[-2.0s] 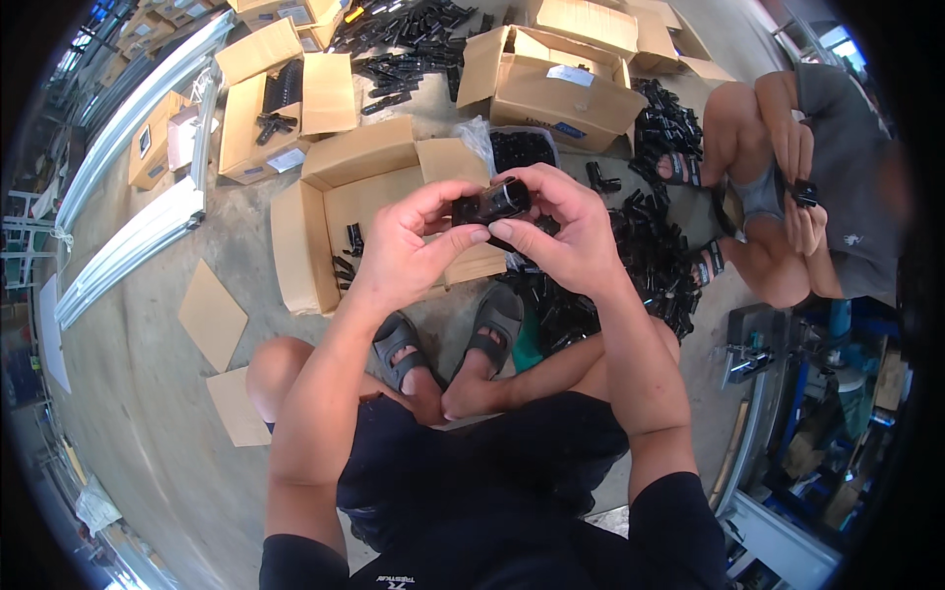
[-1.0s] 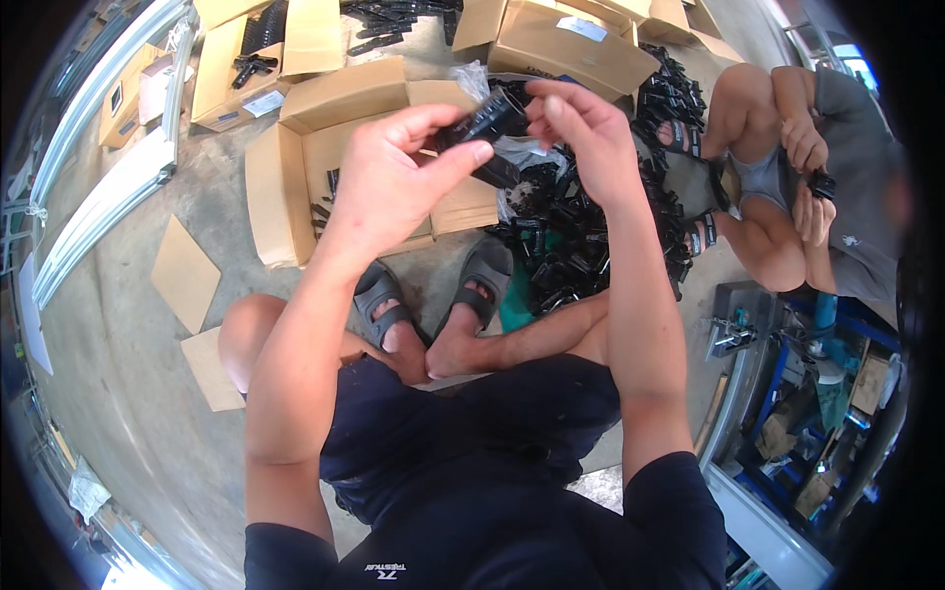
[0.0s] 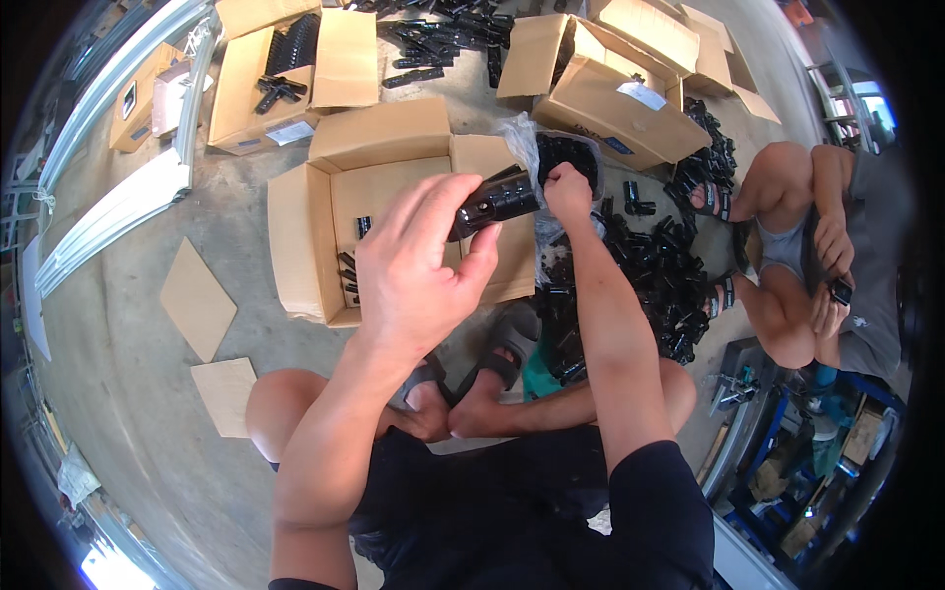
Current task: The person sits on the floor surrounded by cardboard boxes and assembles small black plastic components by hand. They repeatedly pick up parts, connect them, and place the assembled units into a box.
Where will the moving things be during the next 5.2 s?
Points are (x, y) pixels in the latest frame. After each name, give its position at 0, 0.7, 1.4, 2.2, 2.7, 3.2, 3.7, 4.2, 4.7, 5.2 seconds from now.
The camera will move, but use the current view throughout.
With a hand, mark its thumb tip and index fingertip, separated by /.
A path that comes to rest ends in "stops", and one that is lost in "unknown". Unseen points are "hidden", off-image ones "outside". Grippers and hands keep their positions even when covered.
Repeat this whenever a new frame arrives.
black elbow pipe joint: (490, 204) (523, 248) (586, 281) (561, 271) (580, 287) (547, 260) (554, 249) (544, 255) (566, 264) (547, 268)
small black bolt: hidden (618, 231) (636, 221) (653, 212) (621, 222) hidden hidden hidden hidden hidden
left hand: (485, 227)/(476, 184) (524, 277)/(520, 230) (587, 310)/(581, 270) (564, 299)/(555, 264) (580, 316)/(574, 281) (532, 276)/(531, 247) (530, 277)/(537, 250) (553, 282)/(536, 247) (558, 292)/(557, 244) (539, 265)/(537, 227)
right hand: (550, 180)/(552, 177) (644, 238)/(638, 218) (671, 218)/(654, 207) (669, 218)/(655, 209) (637, 228)/(635, 219) (594, 273)/(599, 261) (561, 278)/(562, 268) (584, 263)/(589, 212) (577, 278)/(573, 229) (602, 188)/(594, 187)

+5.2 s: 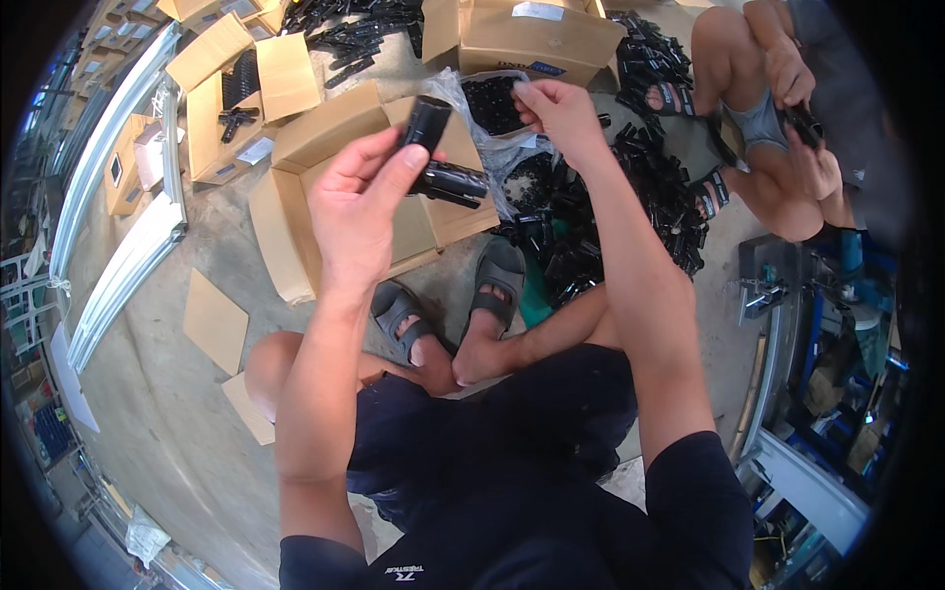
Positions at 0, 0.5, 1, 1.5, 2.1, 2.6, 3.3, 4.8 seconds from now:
black elbow pipe joint: (431, 158) (376, 141) (362, 144) (380, 147) (431, 144) (432, 143) (433, 147) (451, 139)
left hand: (416, 154)/(413, 128) (346, 137)/(356, 118) (325, 134)/(350, 120) (348, 134)/(366, 118) (408, 134)/(407, 119) (411, 131)/(408, 117) (415, 132)/(411, 114) (430, 137)/(424, 116)
right hand: (517, 99)/(514, 102) (514, 191)/(517, 189) (512, 188)/(513, 188) (468, 111)/(462, 108) (443, 128)/(443, 122) (443, 132)/(441, 129) (447, 133)/(441, 134) (465, 130)/(459, 134)

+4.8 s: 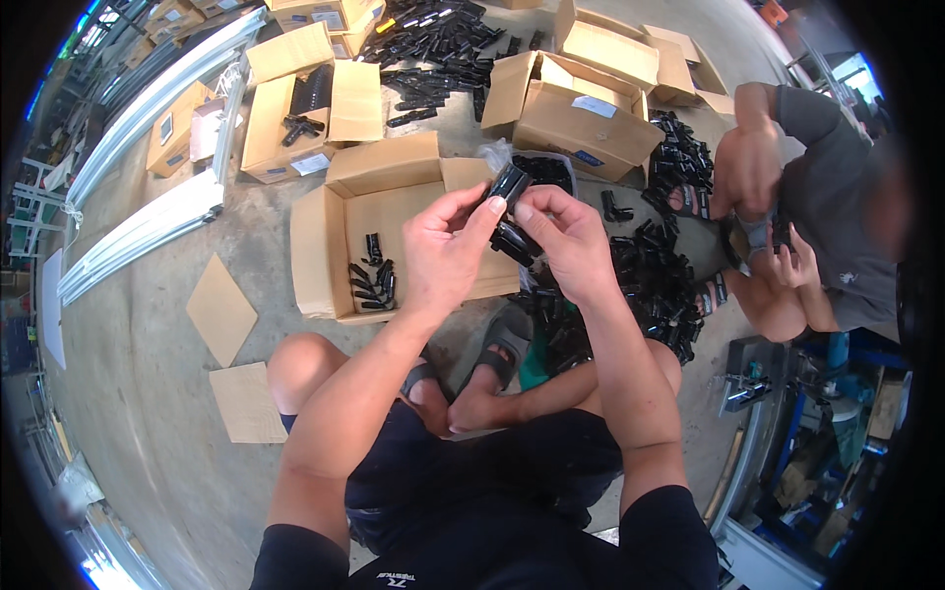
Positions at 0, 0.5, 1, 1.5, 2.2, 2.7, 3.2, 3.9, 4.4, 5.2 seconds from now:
black elbow pipe joint: (509, 211) (513, 211) (512, 211) (511, 212) (511, 211) (485, 204) (494, 198) hidden hidden hidden
left hand: (495, 205)/(492, 186) (497, 206)/(495, 185) (498, 208)/(495, 185) (497, 207)/(494, 184) (498, 206)/(494, 185) (463, 184)/(474, 181) (461, 181)/(471, 177) (454, 214)/(458, 204) (339, 296)/(330, 289) (387, 253)/(377, 238)
right hand: (522, 206)/(515, 208) (520, 210)/(518, 213) (520, 210)/(518, 213) (522, 210)/(519, 214) (520, 216)/(520, 217) (520, 226)/(520, 192) (497, 233)/(505, 194) (653, 308)/(663, 304) (506, 380)/(511, 360) (468, 376)/(477, 363)

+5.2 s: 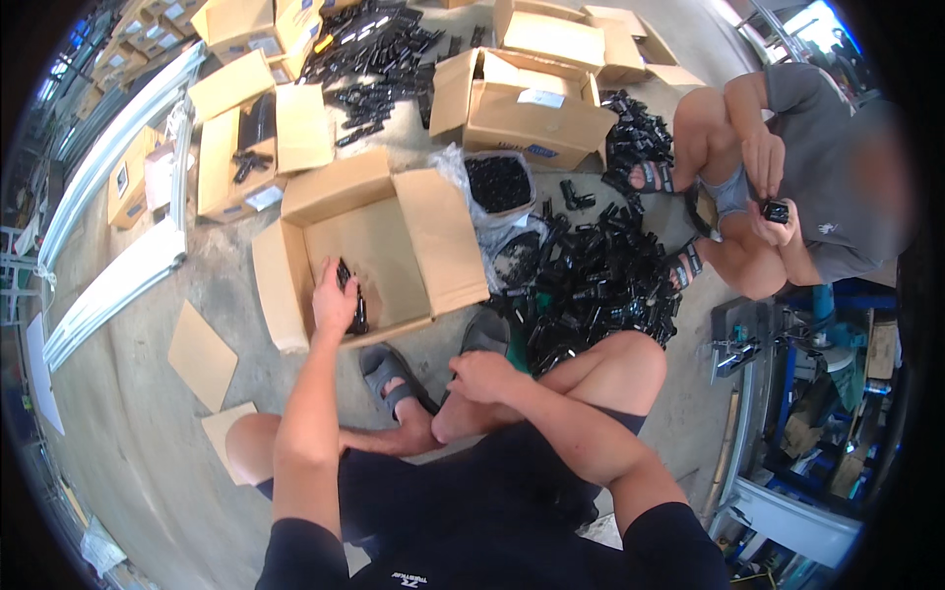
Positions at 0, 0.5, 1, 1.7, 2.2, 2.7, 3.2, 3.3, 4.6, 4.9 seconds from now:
stack of black joint halves: hidden hidden hidden (515, 94) (515, 94) (501, 100) (500, 92) (499, 91) (413, 251) (378, 287)
cardboard box with white label and blue logo: (527, 112) (533, 93) (521, 117) stops
left hand: (356, 276)/(344, 261) (452, 322)/(427, 323) (451, 323)/(430, 320) (452, 333)/(439, 328) (450, 333)/(438, 330) (444, 337)/(432, 331) (441, 342)/(431, 334) (441, 342)/(431, 334) (374, 262)/(406, 256) (379, 270)/(382, 271)
right hand: (454, 387)/(461, 372) (508, 115)/(525, 99) (493, 135)/(509, 136) (517, 113)/(536, 94) (518, 126)/(522, 118) (503, 108)/(502, 92) (501, 105)/(490, 99) (500, 104)/(490, 99) (430, 245)/(425, 230) (420, 297)/(402, 265)

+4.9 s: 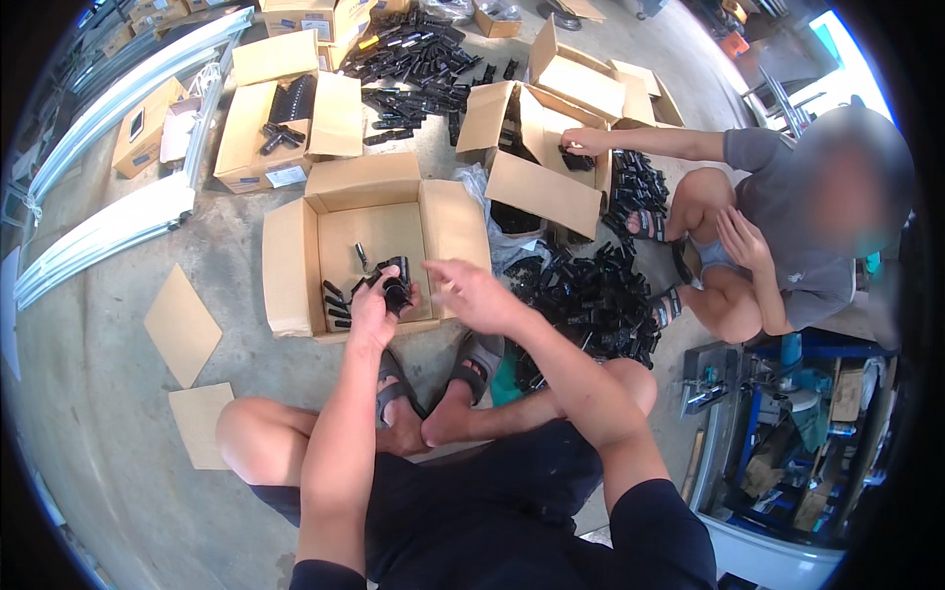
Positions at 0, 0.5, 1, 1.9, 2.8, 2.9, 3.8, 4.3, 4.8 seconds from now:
black elbow joint half: (363, 261) (363, 261) (363, 261) (364, 259) (472, 211) (476, 228) (481, 273) (524, 214) (482, 252)
black elbow joint half: hidden hidden hidden (277, 237) (407, 194) (432, 197) (423, 195) (466, 237) (472, 235)
left hand: (396, 267)/(397, 270) (409, 283)/(395, 276) (386, 278)/(381, 281) (265, 211)/(272, 205) (426, 199)/(428, 192) (446, 204)/(447, 199) (404, 197)/(417, 180) (450, 226)/(472, 222) (470, 247)/(477, 234)
right hand: (440, 297)/(427, 264) (502, 153)/(507, 155) (530, 133)/(541, 126) (380, 256)/(380, 251) (464, 217)/(452, 201) (483, 229)/(475, 213) (517, 272)/(505, 265) (549, 257)/(543, 243) (514, 284)/(512, 260)

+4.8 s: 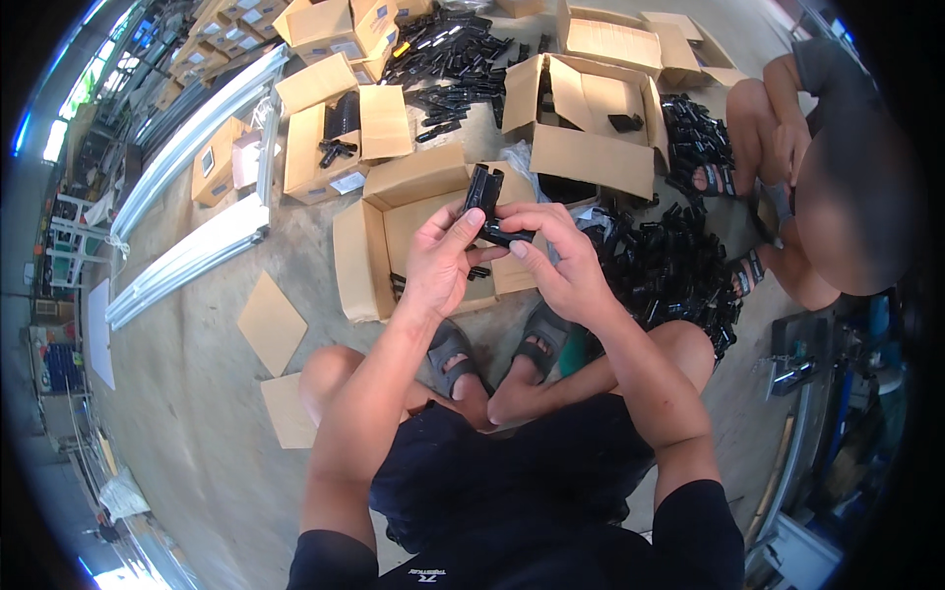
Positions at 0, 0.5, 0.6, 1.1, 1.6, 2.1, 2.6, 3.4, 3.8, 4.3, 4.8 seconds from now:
black elbow joint half: (496, 218) (517, 236) (519, 236) (519, 241) (491, 203) (487, 219) (497, 234) (512, 212) (524, 221) stops
black elbow joint half: (478, 204) (516, 224) (518, 224) (514, 227) (471, 184) (467, 190) (476, 209) (492, 198) (504, 210) stops
small black bolt: hidden hidden hidden hidden hidden hidden hidden (560, 135) (515, 219) hidden hidden
left hand: (475, 214)/(487, 202) (508, 248)/(509, 221) (512, 251)/(512, 222) (515, 251)/(515, 223) (480, 200)/(470, 182) (471, 205)/(456, 182) (482, 226)/(464, 200) (493, 216)/(481, 191) (504, 233)/(494, 206) stops
right hand: (520, 243)/(514, 220) (523, 242)/(518, 217) (524, 243)/(521, 215) (541, 230)/(526, 208) (583, 195)/(587, 196) (577, 193)/(578, 195) (572, 187)/(574, 188) (574, 150)/(570, 143) (526, 221)/(526, 208) (520, 222)/(520, 211) (527, 219)/(532, 176)

